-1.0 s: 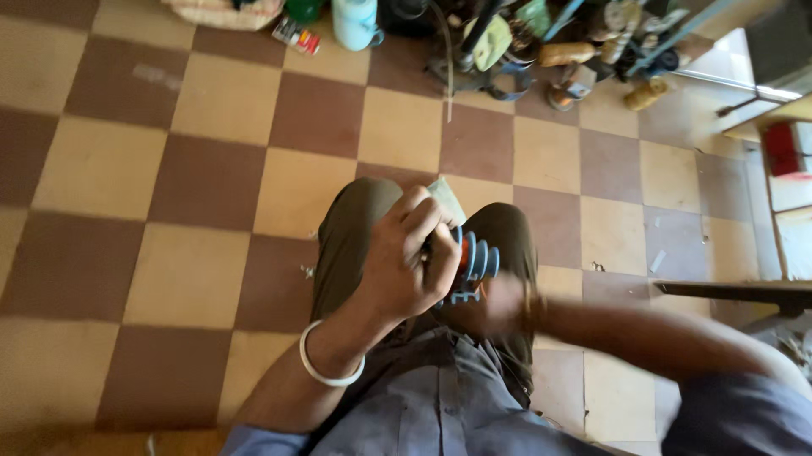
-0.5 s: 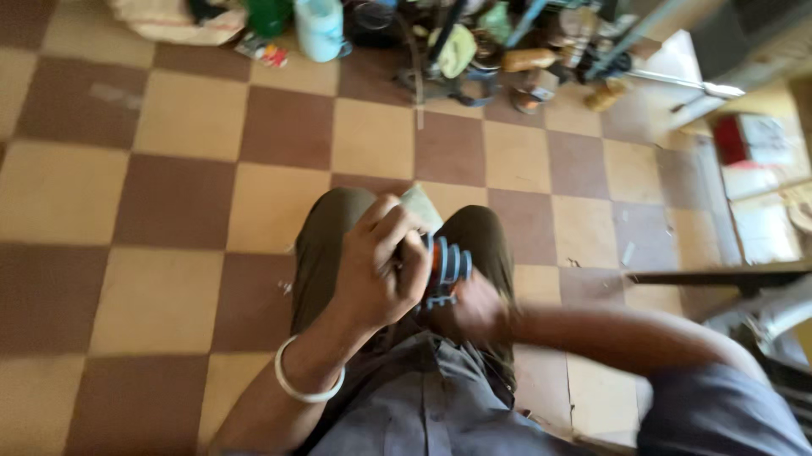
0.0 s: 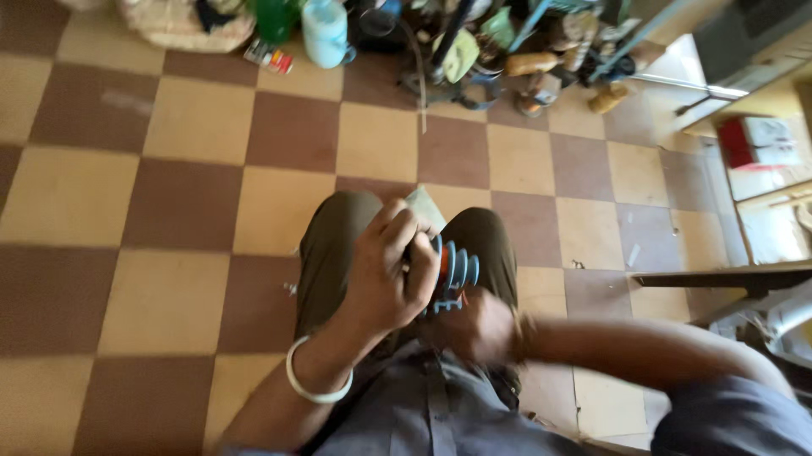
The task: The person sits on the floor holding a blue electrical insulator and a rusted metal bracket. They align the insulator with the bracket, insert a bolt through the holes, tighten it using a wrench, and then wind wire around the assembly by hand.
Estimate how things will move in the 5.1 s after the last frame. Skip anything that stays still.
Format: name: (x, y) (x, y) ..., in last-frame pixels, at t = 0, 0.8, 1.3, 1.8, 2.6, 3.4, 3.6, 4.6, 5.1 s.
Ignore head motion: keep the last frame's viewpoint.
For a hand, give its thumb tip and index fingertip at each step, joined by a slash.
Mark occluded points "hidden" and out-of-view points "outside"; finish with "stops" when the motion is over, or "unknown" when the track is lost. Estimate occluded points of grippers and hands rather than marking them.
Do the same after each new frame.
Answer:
blue ribbed insulator assembly: (444, 270) (446, 269) (447, 272) (446, 271) (444, 263) (436, 254) (443, 266) stops
left hand: (425, 230)/(430, 231) (428, 232)/(435, 227) (412, 231)/(432, 230) (409, 232)/(429, 235) (409, 222)/(429, 227) (396, 216)/(415, 220) (409, 223)/(427, 225) (417, 220)/(434, 224) (410, 219)/(428, 223)
right hand: (431, 328)/(419, 314) (437, 195)/(430, 192) (432, 236)/(421, 209) (427, 247)/(425, 233) (482, 199)/(473, 189) (451, 334)/(438, 327) (441, 236)/(432, 224) (438, 229)/(440, 222) (430, 284)/(422, 268)

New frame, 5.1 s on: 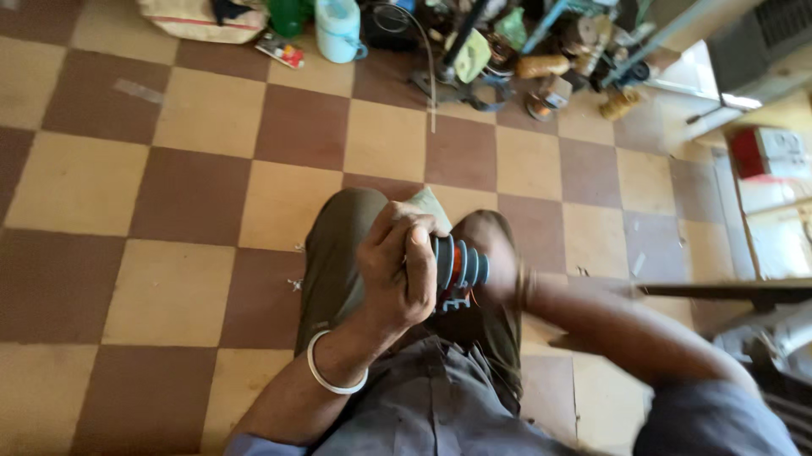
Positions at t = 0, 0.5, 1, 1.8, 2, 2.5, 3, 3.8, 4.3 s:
left hand: (421, 224)/(438, 228) (409, 221)/(427, 226) (404, 222)/(424, 224) (416, 224)/(435, 231) (407, 217)/(424, 221) (413, 214)/(432, 217) (411, 215)/(428, 220) (416, 213)/(434, 220) (408, 213)/(427, 216)
right hand: (435, 287)/(428, 270) (439, 295)/(433, 285) (433, 329)/(420, 319) (453, 220)/(451, 200) (435, 354)/(428, 346) (463, 361)/(460, 361) (460, 354)/(458, 346) (426, 279)/(428, 276) (428, 301)/(421, 280)

